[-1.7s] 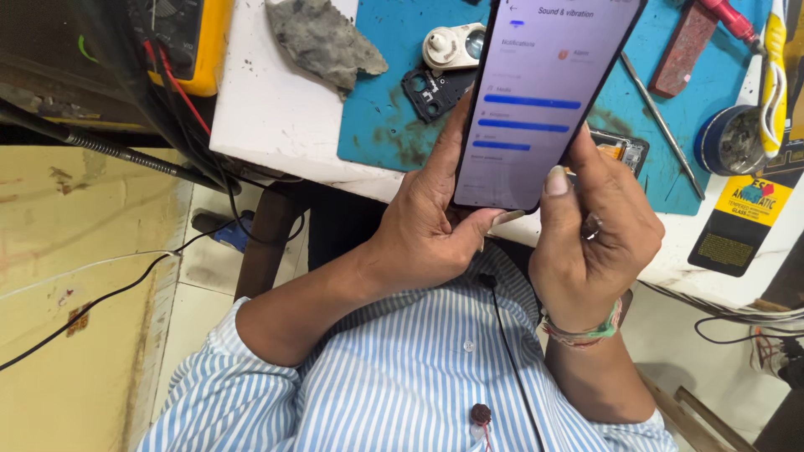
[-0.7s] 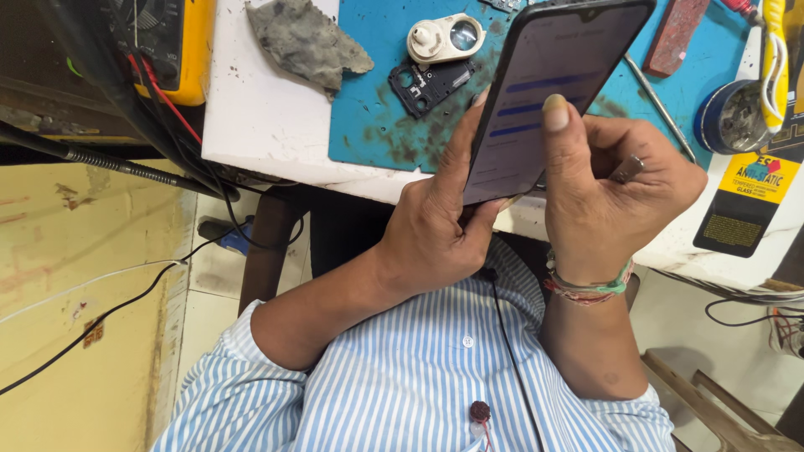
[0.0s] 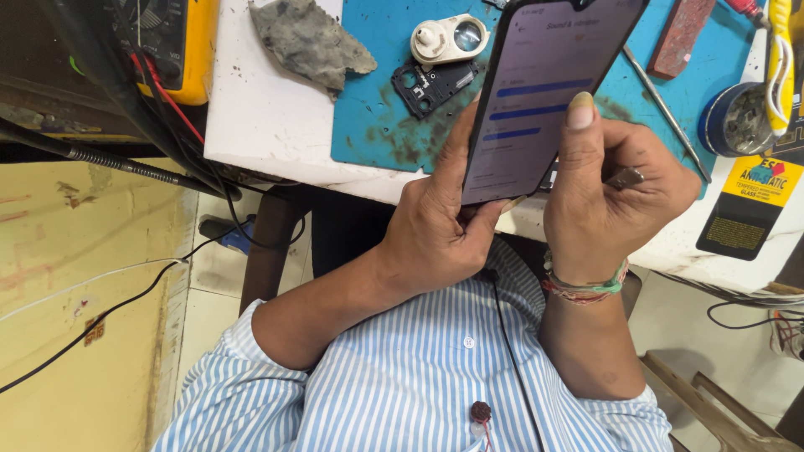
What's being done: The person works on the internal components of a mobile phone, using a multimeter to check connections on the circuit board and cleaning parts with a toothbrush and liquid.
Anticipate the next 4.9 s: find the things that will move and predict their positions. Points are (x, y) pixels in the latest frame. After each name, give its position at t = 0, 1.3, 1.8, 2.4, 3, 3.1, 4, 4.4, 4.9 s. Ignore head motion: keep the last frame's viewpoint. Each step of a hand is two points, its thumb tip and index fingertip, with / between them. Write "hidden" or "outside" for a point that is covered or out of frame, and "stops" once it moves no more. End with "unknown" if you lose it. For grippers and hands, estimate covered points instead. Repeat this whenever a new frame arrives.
metal tweezers: (623, 178) (644, 171) (632, 161) (644, 175) (581, 175) (578, 177) (624, 197) (628, 181) (632, 194)
left hand: (505, 203)/(467, 105) (510, 206)/(461, 100) (513, 207)/(466, 107) (511, 209)/(463, 103) (492, 218)/(457, 108) (492, 221)/(453, 110) (513, 222)/(459, 103) (503, 222)/(471, 101) (506, 219)/(466, 99)
right hand: (586, 108)/(571, 139) (603, 108)/(571, 136) (568, 106)/(574, 144) (601, 122)/(582, 144) (487, 207)/(570, 134) (488, 210)/(567, 135) (549, 185)/(572, 132) (549, 159)/(573, 130) (569, 154)/(576, 123)

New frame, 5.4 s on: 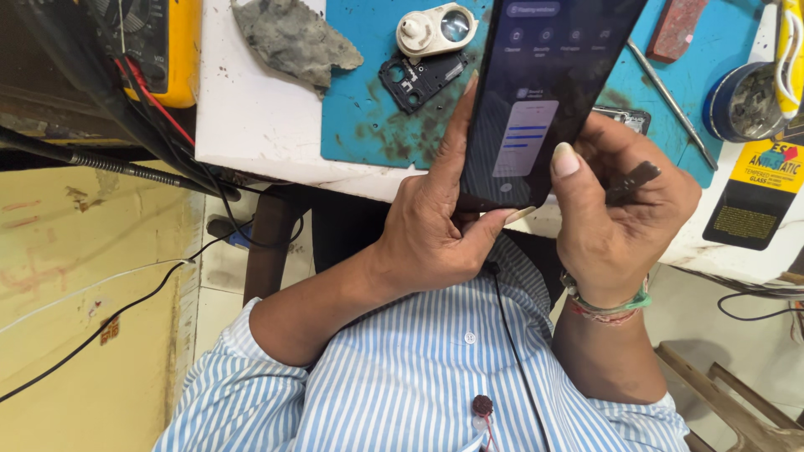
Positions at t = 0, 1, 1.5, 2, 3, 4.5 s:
metal tweezers: (631, 183) (626, 164) (640, 169) (635, 181) (625, 180) (624, 206)
left hand: (501, 212)/(459, 82) (504, 202)/(459, 93) (500, 207)/(450, 96) (501, 206)/(450, 97) (495, 205)/(452, 85) (506, 208)/(472, 108)
right hand: (565, 147)/(574, 114) (560, 112)/(560, 142) (598, 110)/(566, 133) (584, 120)/(572, 124) (569, 168)/(540, 164) (561, 191)/(552, 188)

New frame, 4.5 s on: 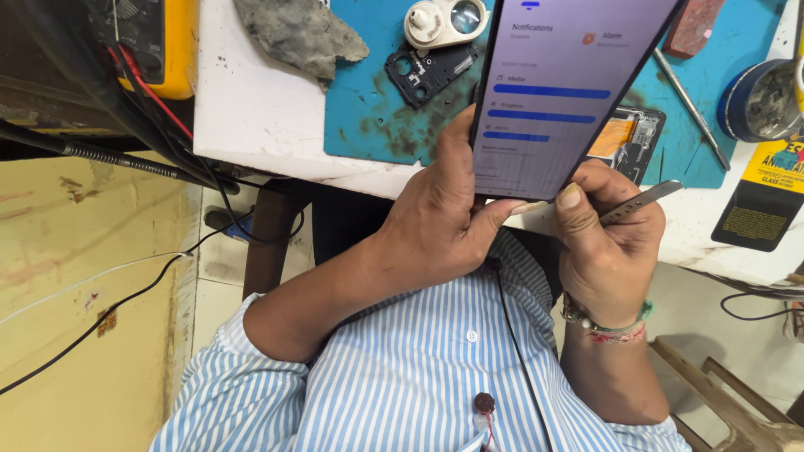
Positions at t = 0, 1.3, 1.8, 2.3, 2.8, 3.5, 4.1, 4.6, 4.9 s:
black smartphone with exposed battery: (559, 83) (801, 76) (619, 104) (553, 144) (543, 141) (554, 143) (524, 141) stops
metal tweezers: (634, 205) hidden (802, 187) (661, 263) (685, 134) (742, 198) (705, 137) (700, 177) (700, 177)
phone chassis with orange flex cable: (616, 141) (562, 106) (580, 18) stops
narrow black speaker module: hidden hidden hidden (662, 143) (633, 147) (697, 128) (646, 148) stops
red multimeter lead: (166, 110) (166, 110) (166, 110) (166, 110) (166, 110) (166, 110) (166, 110) (141, 90) (162, 96)
left hand: (513, 206)/(479, 102) (540, 137)/(573, 19) (534, 148)/outside (474, 181)/(497, 113) (540, 196)/(549, 166) (542, 199)/(554, 170) (221, 192)/(175, 172) (163, 95)/(127, 87) (171, 111)/(156, 113)
right hand: (569, 189)/(559, 185) outside/(803, 150) (753, 157)/(749, 120) (610, 208)/(616, 195) (586, 212)/(642, 122) (664, 197)/(692, 193) (705, 160)/(695, 145) (652, 208)/(669, 202) (612, 214)/(635, 214)

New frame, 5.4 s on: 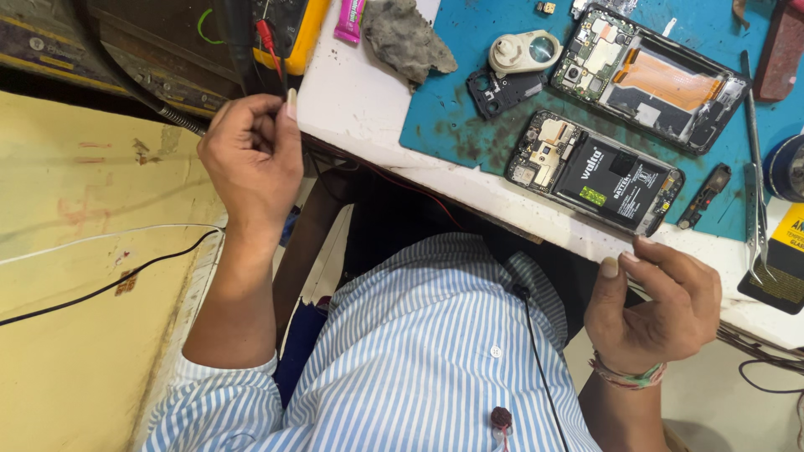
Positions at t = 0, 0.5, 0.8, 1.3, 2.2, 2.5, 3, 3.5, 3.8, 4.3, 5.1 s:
yellow multimeter: (284, 19) (284, 19) (284, 19) (284, 19) (276, 26) (306, 30) (311, 34) (306, 39) (312, 38) (321, 38) (364, 20)
red multimeter lead: (285, 98) (283, 112) (435, 197) (375, 206) (335, 284) (283, 313) (342, 287) (339, 288) (338, 288) (336, 288) (379, 240)
black multimeter lead: (314, 166) (314, 166) (314, 166) (314, 166) (343, 260) (314, 359) (363, 292) (360, 292) (359, 291) (356, 290) (371, 227)
left hand: (290, 105)/(281, 105) (376, 212)/(370, 206) (383, 205)/(384, 184) (394, 215)/(408, 197) (295, 45)/(268, 20) (327, 64)/(271, 23) (298, 41)/(281, 35) (286, 51)/(280, 29) (290, 55)/(299, 18) (288, 47)/(300, 22) (503, 295)/(512, 280)
right hand: (611, 260)/(630, 260) (498, 274)/(499, 257) (457, 253)/(463, 201) (469, 271)/(466, 258) (432, 416)/(410, 397) (423, 408)/(391, 396) (491, 355)/(480, 339) (474, 347)/(465, 331) (471, 347)/(461, 329) (471, 342)/(460, 327) (565, 315)/(572, 288)

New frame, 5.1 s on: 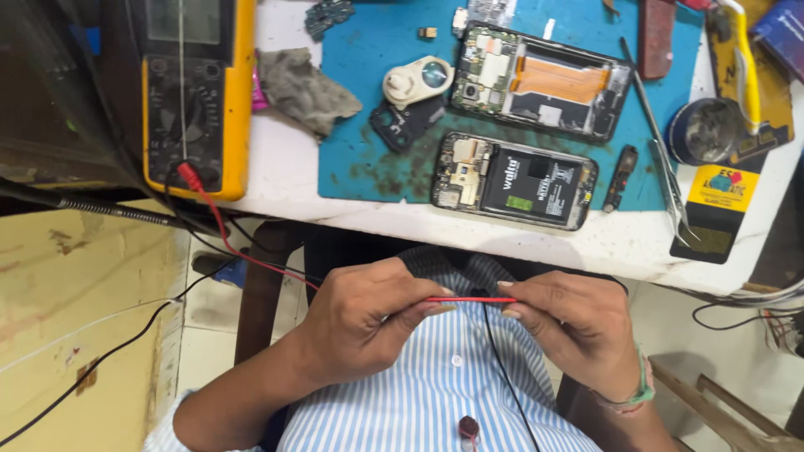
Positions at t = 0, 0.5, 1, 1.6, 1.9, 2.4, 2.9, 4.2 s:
metal tweezers: (672, 195) (672, 195) (672, 195) (672, 195) (672, 195) (672, 195) (672, 195) (586, 267)
red multimeter lead: (308, 282) (328, 265) (324, 262) (284, 238) (288, 238) (322, 227) (352, 239) (354, 232)
black multimeter lead: (295, 272) (310, 252) (321, 256) (489, 278) (494, 277) (324, 234) (373, 243) (362, 232)
left hand: (439, 310)/(444, 292) (472, 298)/(474, 284) (452, 249)/(452, 241) (431, 211)/(455, 176) (421, 221)/(460, 181) (507, 308)/(511, 275) (499, 290)/(511, 277) (503, 290)/(517, 267)
right hand: (510, 309)/(509, 283) (511, 304)/(513, 285) (520, 290)/(529, 272) (573, 271)/(589, 272) (584, 260)/(610, 259) (524, 287)/(513, 270) (654, 216)/(675, 202) (558, 274)/(570, 251)

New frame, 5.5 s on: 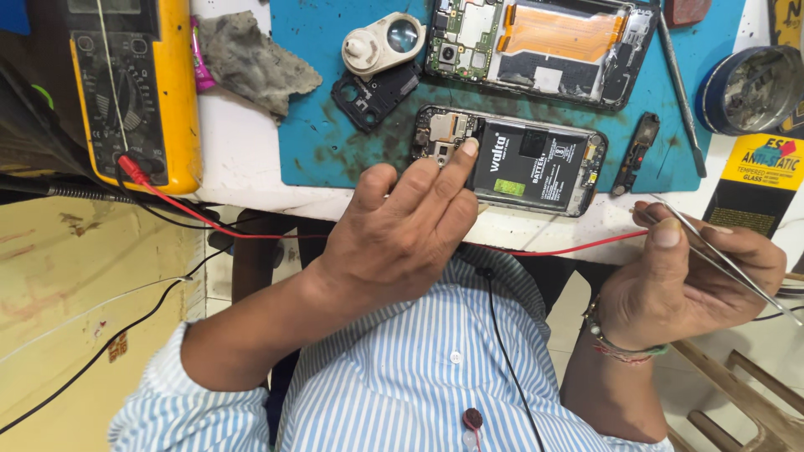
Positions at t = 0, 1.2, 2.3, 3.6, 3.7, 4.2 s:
metal tweezers: (722, 257) (711, 228) (661, 221) (639, 225) (638, 222) (630, 221)
red multimeter lead: (484, 247) (443, 239) (451, 243) (452, 245) (452, 245) (462, 247)
black multimeter lead: (251, 222) (264, 228) (274, 225) (227, 221) (221, 228) (213, 236)
left hand: (458, 204)/(452, 198) (444, 168)/(439, 160) (450, 171)/(448, 159) (438, 172)/(443, 158) (437, 174)/(443, 158) (442, 181)/(445, 162)
right hand: (674, 222)/(715, 240) (638, 187)/(684, 199) (614, 177)/(654, 198) (609, 191)/(646, 197) (607, 188)/(644, 198) (605, 186)/(639, 197)

